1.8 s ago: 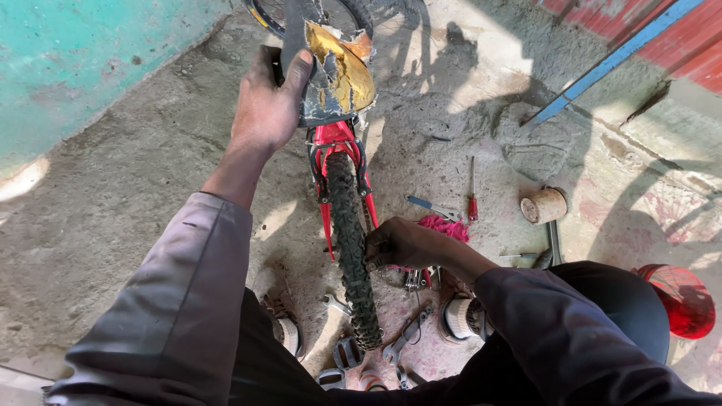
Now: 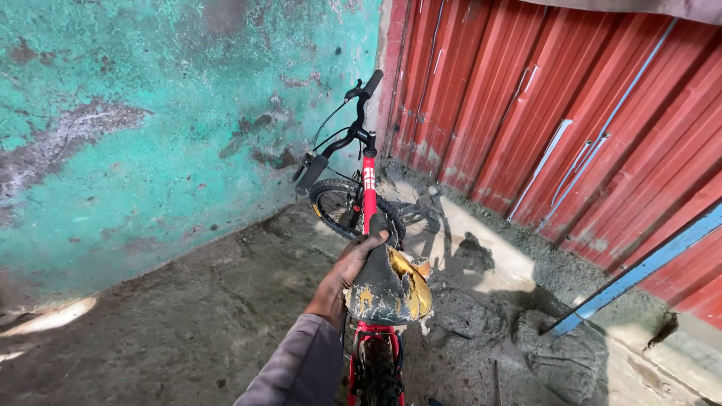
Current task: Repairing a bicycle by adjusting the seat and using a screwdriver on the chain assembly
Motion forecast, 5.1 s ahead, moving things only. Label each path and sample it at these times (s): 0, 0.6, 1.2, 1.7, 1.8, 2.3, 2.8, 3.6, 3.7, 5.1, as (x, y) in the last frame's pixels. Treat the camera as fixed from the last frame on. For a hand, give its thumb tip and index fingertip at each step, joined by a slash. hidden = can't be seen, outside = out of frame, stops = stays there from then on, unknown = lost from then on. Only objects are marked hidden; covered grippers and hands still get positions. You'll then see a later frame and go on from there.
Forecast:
red bicycle with torn saddle: (375, 271) (345, 301) (314, 318) (294, 311) (292, 310) (296, 319) (293, 318) (282, 326) (281, 326) (278, 322)
left hand: (385, 235)/(381, 243) (349, 235)/(345, 237) (341, 231)/(321, 237) (346, 244)/(334, 252) (347, 246)/(335, 255) (325, 232)/(334, 240) (310, 238)/(322, 247) (311, 259)/(317, 263) (311, 259)/(319, 264) (296, 251)/(304, 256)

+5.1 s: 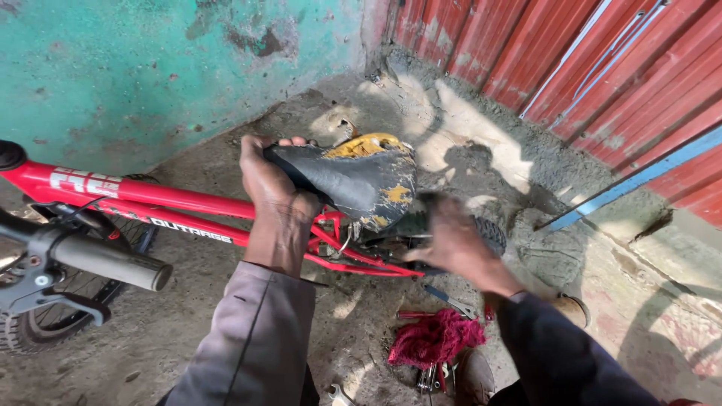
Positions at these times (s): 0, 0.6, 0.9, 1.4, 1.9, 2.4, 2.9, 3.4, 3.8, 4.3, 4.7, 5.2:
red bicycle with torn saddle: (248, 217) (262, 225) (263, 224) (267, 227) (277, 223) (269, 221) (261, 221) (297, 235) (318, 219) (340, 225) (344, 221) (327, 233)
left hand: (259, 136)/(271, 142) (275, 146)/(288, 150) (278, 143)/(290, 147) (281, 144)/(294, 149) (295, 135)/(310, 144) (279, 132)/(293, 139) (266, 140)/(275, 137) (329, 147)/(341, 153) (301, 201)/(302, 194) (244, 190)/(241, 213) (168, 193)/(163, 202) outside/(60, 174)
right hand: (417, 258)/(420, 204) (358, 263)/(362, 240) (353, 264)/(358, 256) (353, 263)/(359, 269) (389, 260)/(379, 251) (495, 257)/(469, 252) (377, 320)/(389, 316) (460, 172)/(436, 186) (448, 159)/(451, 172) (464, 167)/(456, 176) (510, 173)/(495, 164) (523, 180)/(516, 198)

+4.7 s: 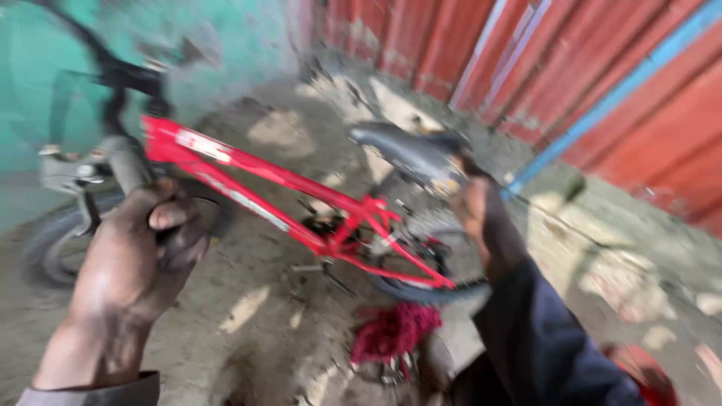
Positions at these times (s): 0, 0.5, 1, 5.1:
red bicycle with torn saddle: (327, 209) (315, 216) (319, 217) (318, 221)
left hand: (161, 185)/(159, 193) outside/(50, 170) outside/(58, 171) unknown
right hand: (465, 159)/(451, 154) (476, 160)/(473, 180) (472, 155)/(476, 178) (426, 163)/(430, 168)

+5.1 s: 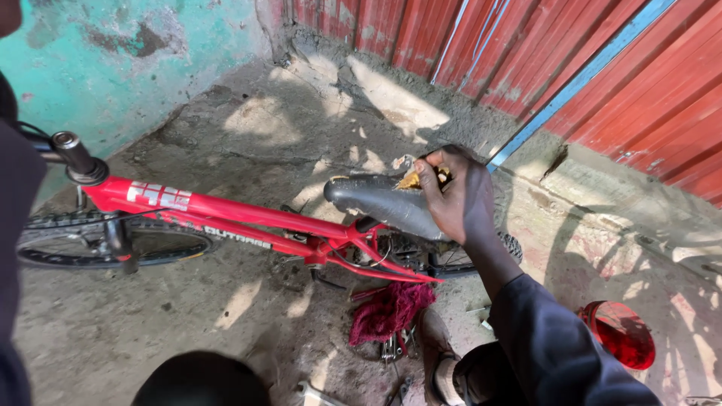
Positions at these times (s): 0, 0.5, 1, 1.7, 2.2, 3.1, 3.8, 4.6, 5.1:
long red-handled screwdriver: (369, 293) (369, 293) (369, 293) hidden hidden (393, 353) (415, 324) stops
right hand: (422, 161)/(426, 165) (437, 152)/(428, 168) (489, 174)/(489, 178) (362, 295)/(361, 287) (361, 323)/(358, 313) (429, 378)/(416, 374) (412, 351)/(414, 341) (416, 347)/(411, 339) (419, 349)/(410, 343)

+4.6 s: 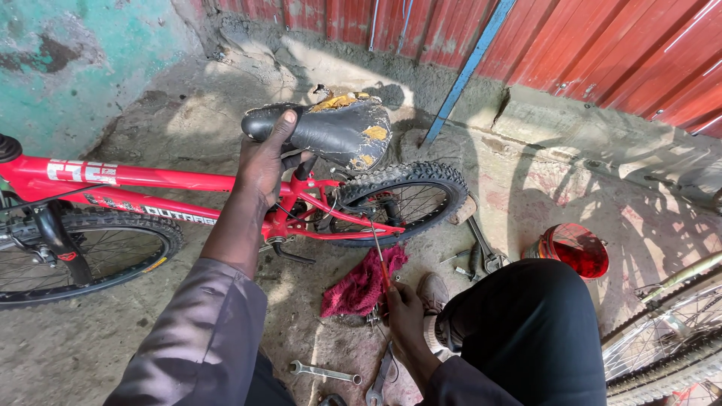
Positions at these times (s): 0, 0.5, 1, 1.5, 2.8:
red bicycle with torn saddle: (235, 192) (234, 193) (243, 194) (250, 192) (237, 185)
left hand: (288, 118)/(292, 117) (291, 120)/(293, 117) (305, 125)/(300, 150) (305, 124)/(304, 146) (264, 114)/(251, 104)
right hand: (392, 288)/(387, 283) (394, 288)/(385, 286) (382, 290)/(389, 279) (379, 297)/(390, 285) (386, 292)/(394, 282)

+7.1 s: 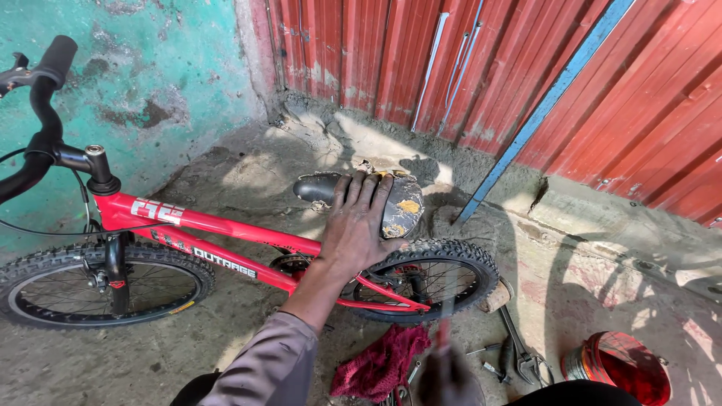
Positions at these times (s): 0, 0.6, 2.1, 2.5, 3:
long red-handled screwdriver: hidden (483, 294) (405, 337) stops

